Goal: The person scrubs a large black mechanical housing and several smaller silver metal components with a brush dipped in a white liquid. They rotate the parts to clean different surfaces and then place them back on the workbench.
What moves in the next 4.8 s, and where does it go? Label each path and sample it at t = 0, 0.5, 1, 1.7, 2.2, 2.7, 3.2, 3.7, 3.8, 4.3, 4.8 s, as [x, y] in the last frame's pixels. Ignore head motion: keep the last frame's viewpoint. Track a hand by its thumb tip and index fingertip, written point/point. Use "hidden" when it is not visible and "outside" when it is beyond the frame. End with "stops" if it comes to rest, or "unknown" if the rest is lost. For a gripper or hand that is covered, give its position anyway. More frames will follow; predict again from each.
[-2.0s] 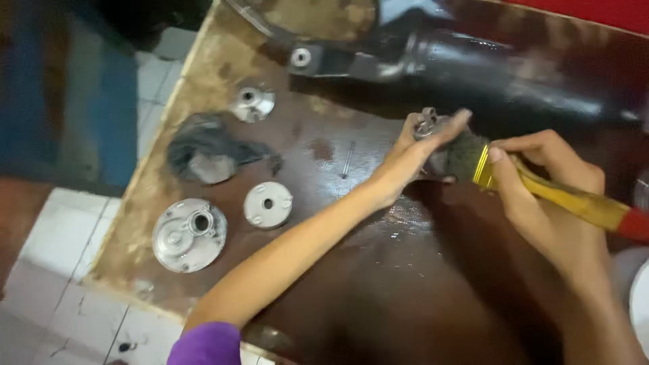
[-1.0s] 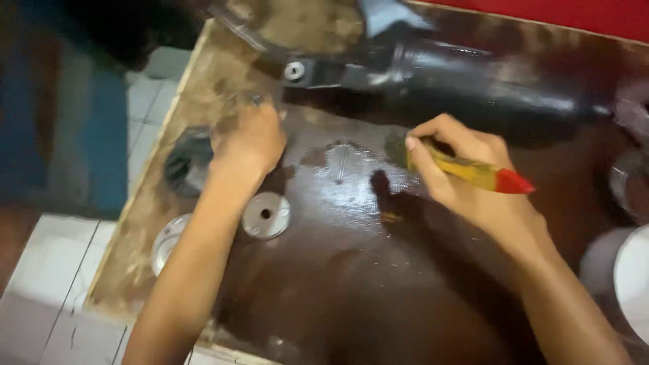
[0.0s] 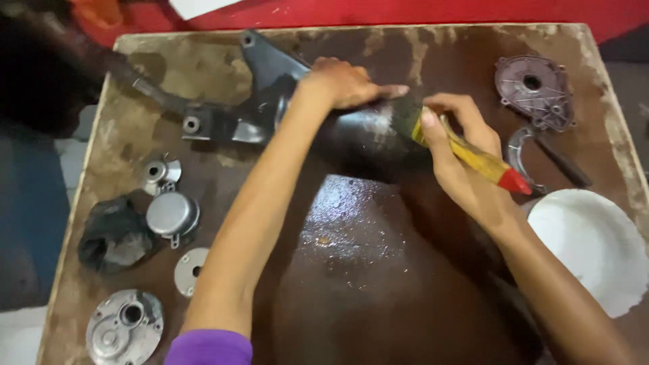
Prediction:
yellow paintbrush with red tip: [461, 150] [434, 171] [423, 154] [424, 162] outside [625, 242] [500, 196] [491, 200] [468, 220] [480, 195] [484, 185]
large black muffler housing with pipe: [324, 130] [322, 141] [310, 139] [312, 162] [316, 172] [321, 180] stops
left hand: [401, 94]/[363, 93] [394, 108]/[360, 109] [238, 28]/[232, 22] [241, 74]/[231, 86] [252, 90]/[246, 82] [247, 103]/[248, 105] [248, 108]/[253, 118] [248, 111]/[254, 121] stops
right hand: [427, 119]/[431, 105] [424, 131]/[442, 111] [409, 116]/[430, 93] [409, 117]/[412, 105] [604, 207]/[613, 213] [559, 192]/[567, 196] [445, 176]/[450, 171] [444, 177]/[447, 176] [443, 183]/[449, 180] [437, 173]/[441, 171] [438, 170]/[441, 168]

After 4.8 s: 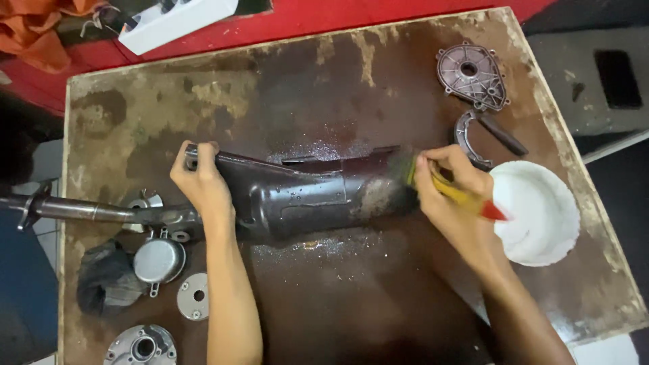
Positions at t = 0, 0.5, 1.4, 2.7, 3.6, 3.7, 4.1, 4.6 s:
yellow paintbrush with red tip: [446, 189] [473, 190] [444, 199] [420, 225] [423, 217] [405, 225] [366, 231] [325, 233]
large black muffler housing with pipe: [298, 200] [297, 196] [302, 201] [296, 184] stops
left hand: [207, 145]/[213, 156] [207, 141]/[213, 151] [200, 140]/[207, 155] [189, 131]/[196, 145] [190, 130]/[198, 141] [191, 130]/[198, 142] [192, 131]/[199, 146] [193, 132]/[198, 149]
right hand: [402, 179]/[405, 177] [423, 183]/[426, 179] [407, 169]/[412, 164] [408, 184]/[415, 175] [388, 195]/[392, 189] [380, 198]/[384, 191] [337, 213]/[335, 206] [304, 211]/[302, 206]

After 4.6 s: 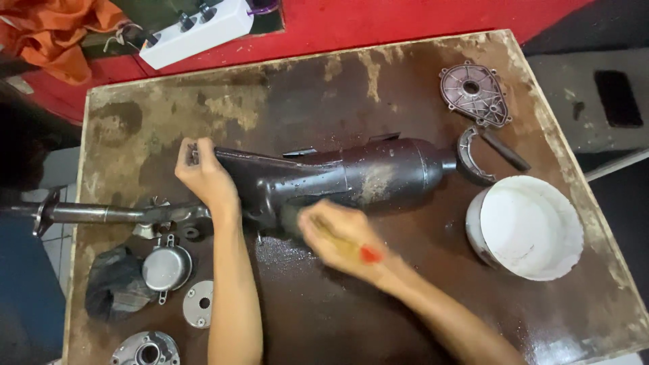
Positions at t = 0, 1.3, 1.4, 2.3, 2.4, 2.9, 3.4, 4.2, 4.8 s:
yellow paintbrush with red tip: [330, 238] [314, 231] [327, 205] [362, 222] [374, 209] [399, 218] [416, 221] [439, 235] [583, 235]
large black muffler housing with pipe: [304, 190] [305, 185] [304, 186] [304, 187] [303, 189] [300, 190] [303, 189] [303, 191] [288, 186]
left hand: [204, 139]/[208, 156] [204, 138]/[209, 154] [204, 138]/[210, 153] [204, 138]/[209, 152] [204, 136]/[210, 151] [203, 136]/[209, 148] [204, 136]/[209, 151] [201, 137]/[204, 146] [190, 137]/[188, 133]
right hand: [309, 217]/[308, 212] [290, 212]/[287, 199] [293, 204]/[291, 189] [335, 196]/[335, 186] [339, 195]/[339, 186] [373, 187]/[375, 178] [398, 185]/[402, 175] [419, 204]/[423, 198] [556, 220]/[558, 221]

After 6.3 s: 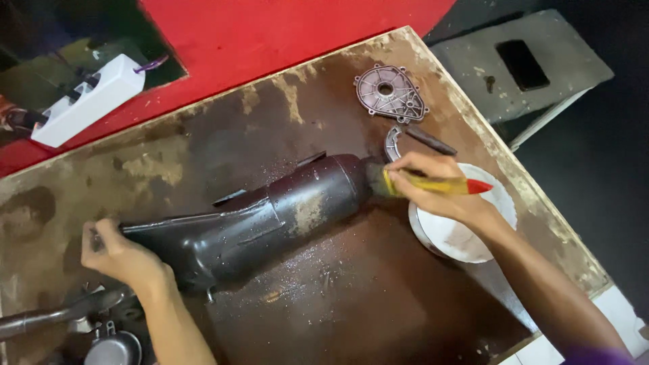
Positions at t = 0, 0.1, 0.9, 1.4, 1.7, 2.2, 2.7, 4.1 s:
yellow paintbrush with red tip: [429, 185] [426, 173] [431, 176] [422, 170] [383, 181] [351, 185] [328, 196] [316, 246]
left hand: [106, 221]/[94, 225] [107, 221]/[94, 227] [114, 218]/[121, 225] [113, 218]/[118, 225] [111, 218]/[116, 227] [117, 217]/[128, 227] [115, 214]/[127, 227] [113, 207]/[127, 215]
right hand: [396, 175]/[394, 170] [396, 168]/[395, 161] [400, 165]/[399, 158] [378, 167]/[374, 160] [347, 180]/[344, 169] [314, 188]/[313, 184] [290, 193]/[288, 190] [284, 231]/[279, 219]

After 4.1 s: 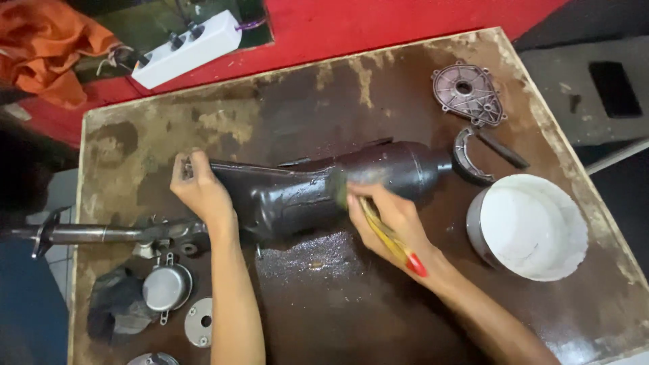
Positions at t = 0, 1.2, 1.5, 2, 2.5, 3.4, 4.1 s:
yellow paintbrush with red tip: [377, 225] [418, 225] [411, 229] [431, 200] [421, 213] [394, 220] [343, 212]
large black muffler housing with pipe: [299, 201] [296, 186] [294, 183] [294, 181] stops
left hand: [197, 150]/[206, 160] [200, 135]/[199, 139] [204, 135]/[197, 132] [207, 137]/[198, 132] [205, 136]/[198, 130] [208, 136]/[200, 129] [211, 135]/[202, 129]
right hand: [348, 205]/[346, 191] [412, 188]/[416, 178] [405, 193]/[407, 182] [405, 183]/[409, 173] [399, 194]/[404, 182] [362, 205]/[361, 194] [314, 209]/[309, 195]

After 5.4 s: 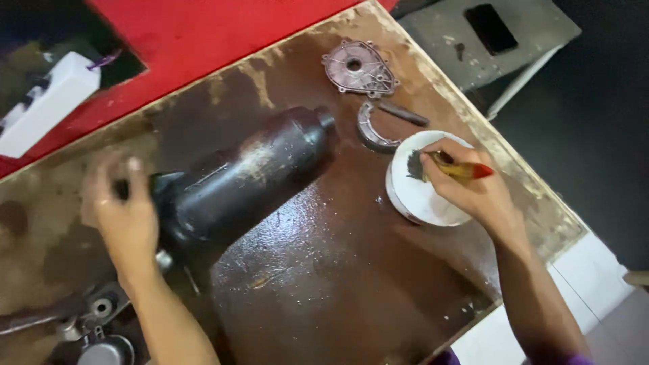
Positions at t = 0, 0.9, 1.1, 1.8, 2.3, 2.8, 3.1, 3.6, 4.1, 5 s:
yellow paintbrush with red tip: [451, 168] [304, 228] [325, 179] [298, 223] [311, 176] [305, 200] [291, 206] [276, 224] [267, 190] [323, 181]
left hand: [129, 162]/[109, 153] [216, 165]/[211, 152] [218, 166]/[210, 151] [218, 165]/[210, 152] [219, 165]/[212, 152] [200, 171]/[196, 167] [194, 169]/[192, 166] [193, 170]/[192, 168] stops
right hand: [425, 160]/[425, 155] [286, 194]/[283, 186] [295, 166]/[293, 156] [277, 190]/[272, 181] [282, 159]/[278, 146] [263, 202]/[255, 188] [254, 208]/[246, 197] [250, 187]/[246, 178] [234, 195]/[228, 184] [297, 158]/[292, 145]

